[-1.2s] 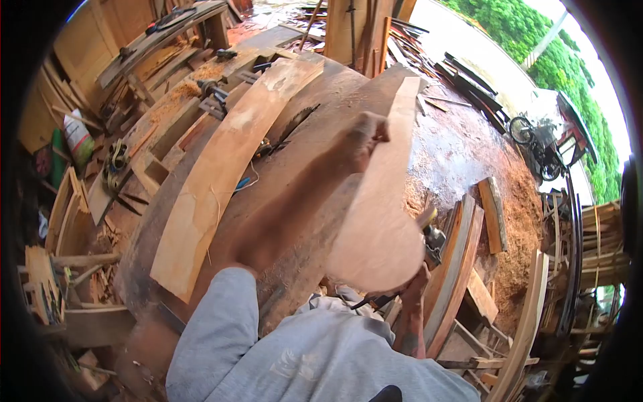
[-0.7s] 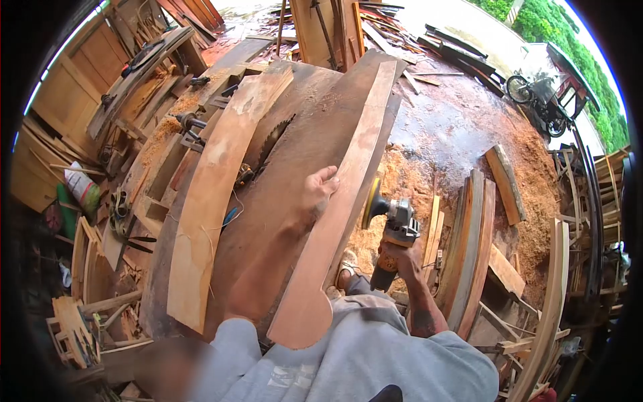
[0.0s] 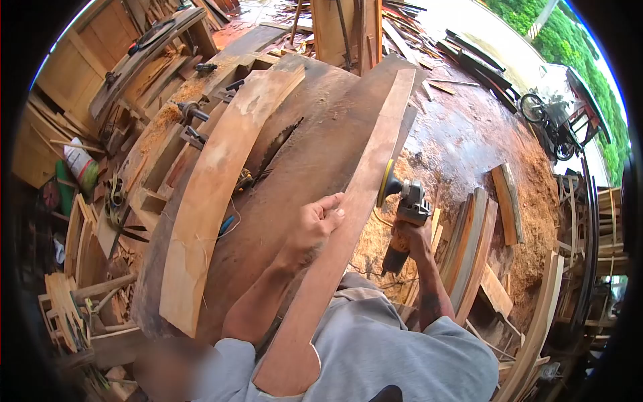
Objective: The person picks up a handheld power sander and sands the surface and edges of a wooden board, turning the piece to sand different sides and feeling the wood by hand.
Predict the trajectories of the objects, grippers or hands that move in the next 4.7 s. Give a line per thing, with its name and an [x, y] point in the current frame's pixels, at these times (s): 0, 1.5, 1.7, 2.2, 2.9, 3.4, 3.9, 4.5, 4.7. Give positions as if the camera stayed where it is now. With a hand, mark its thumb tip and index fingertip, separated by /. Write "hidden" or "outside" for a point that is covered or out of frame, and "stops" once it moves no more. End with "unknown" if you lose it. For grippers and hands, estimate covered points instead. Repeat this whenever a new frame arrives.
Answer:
long reddish wooden board with rounded end: [356, 206] [352, 196] [356, 170] [361, 166] [362, 187] stops
handheld power sander with yellow disc: [410, 211] [421, 166] [423, 176] [423, 186] [419, 217] [409, 210] [416, 188] [420, 166] [421, 161]
left hand: [343, 212]/[343, 200] [339, 190]/[341, 176] [343, 150]/[349, 141] [357, 139]/[358, 147] [355, 190]/[348, 175] [360, 183]/[356, 168] stops
right hand: [399, 225]/[399, 217] [417, 172]/[415, 171] [417, 181]/[415, 181] [418, 199]/[413, 197] [410, 232]/[409, 224] [397, 226]/[397, 219] [408, 201]/[406, 197] [413, 175]/[411, 172] [413, 169]/[412, 167]

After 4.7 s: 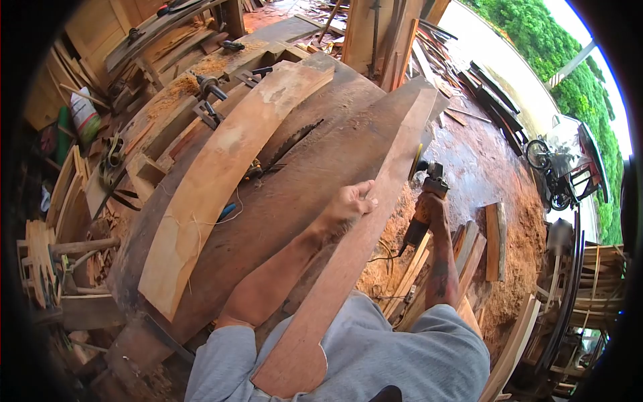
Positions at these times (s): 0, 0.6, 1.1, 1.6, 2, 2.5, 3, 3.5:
long reddish wooden board with rounded end: [383, 203] [382, 203] [401, 187] [415, 177] [383, 200] [386, 211] [388, 211] [304, 208]
handheld power sander with yellow disc: [432, 189] [437, 197] [440, 203] [449, 229] [437, 247] [423, 245] [435, 208] [430, 225]
left hand: [377, 201]/[375, 186] [378, 203]/[377, 185] [404, 154]/[408, 153] [417, 145]/[419, 146] [391, 179]/[393, 174] [388, 195]/[389, 183] [385, 205]/[387, 187] [278, 231]/[279, 201]

